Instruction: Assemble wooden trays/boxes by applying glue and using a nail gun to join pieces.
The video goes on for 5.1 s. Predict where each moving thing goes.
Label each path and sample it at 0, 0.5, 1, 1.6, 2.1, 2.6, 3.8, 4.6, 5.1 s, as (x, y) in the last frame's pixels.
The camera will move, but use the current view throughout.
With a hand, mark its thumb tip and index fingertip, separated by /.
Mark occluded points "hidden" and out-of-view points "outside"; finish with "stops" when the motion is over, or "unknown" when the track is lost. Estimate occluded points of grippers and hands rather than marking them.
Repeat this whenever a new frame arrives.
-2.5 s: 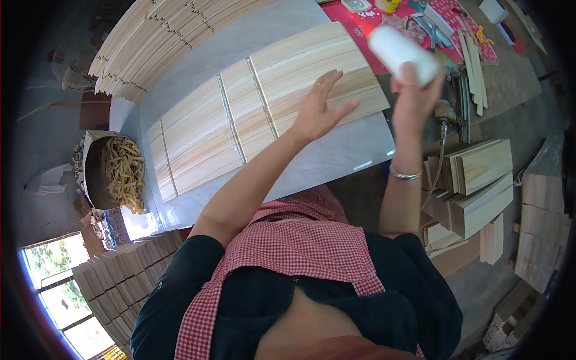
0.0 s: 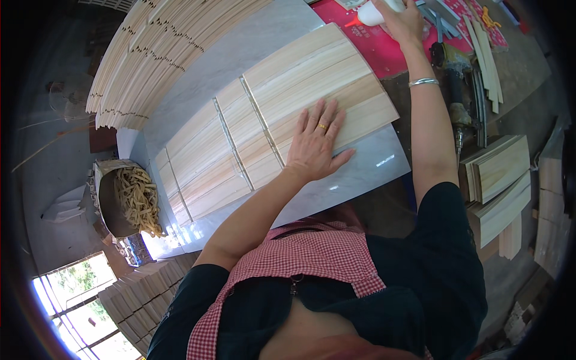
white glue bottle with red nozzle: (378, 11) (376, 10) (376, 15) (376, 19) (391, 34) (410, 58) (439, 108) (414, 67) (402, 55)
right hand: (374, 3)/(395, 5) (370, 2)/(392, 5) (374, 5)/(392, 10) (375, 10)/(390, 15) (394, 27)/(410, 31) (413, 51)/(427, 54) (442, 101)/(453, 101) (415, 60)/(430, 63) (404, 47)/(420, 51)

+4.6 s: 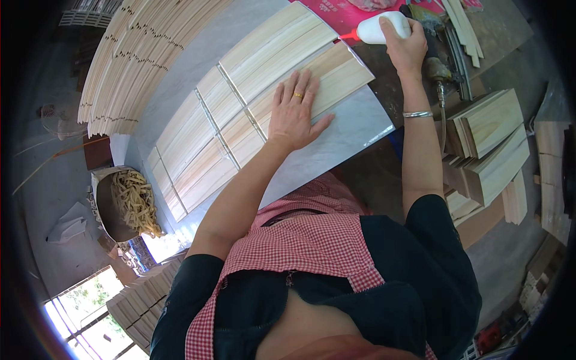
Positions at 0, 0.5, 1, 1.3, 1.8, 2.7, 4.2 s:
white glue bottle with red nozzle: (382, 28) (370, 20) outside outside outside outside outside
grooved foldable wooden panel: (263, 128) (262, 127) (262, 126) (261, 125) (260, 125) (219, 162) (204, 146)
right hand: (382, 22)/(399, 24) (370, 12)/(389, 16) outside outside outside (321, 107)/(310, 86) (295, 96)/(292, 89)

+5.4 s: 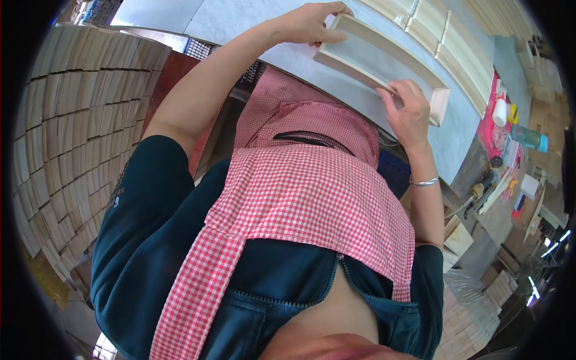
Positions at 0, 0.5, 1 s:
left hand: (342, 38)/(351, 25) (344, 41)/(352, 25) (320, 69)/(352, 30)

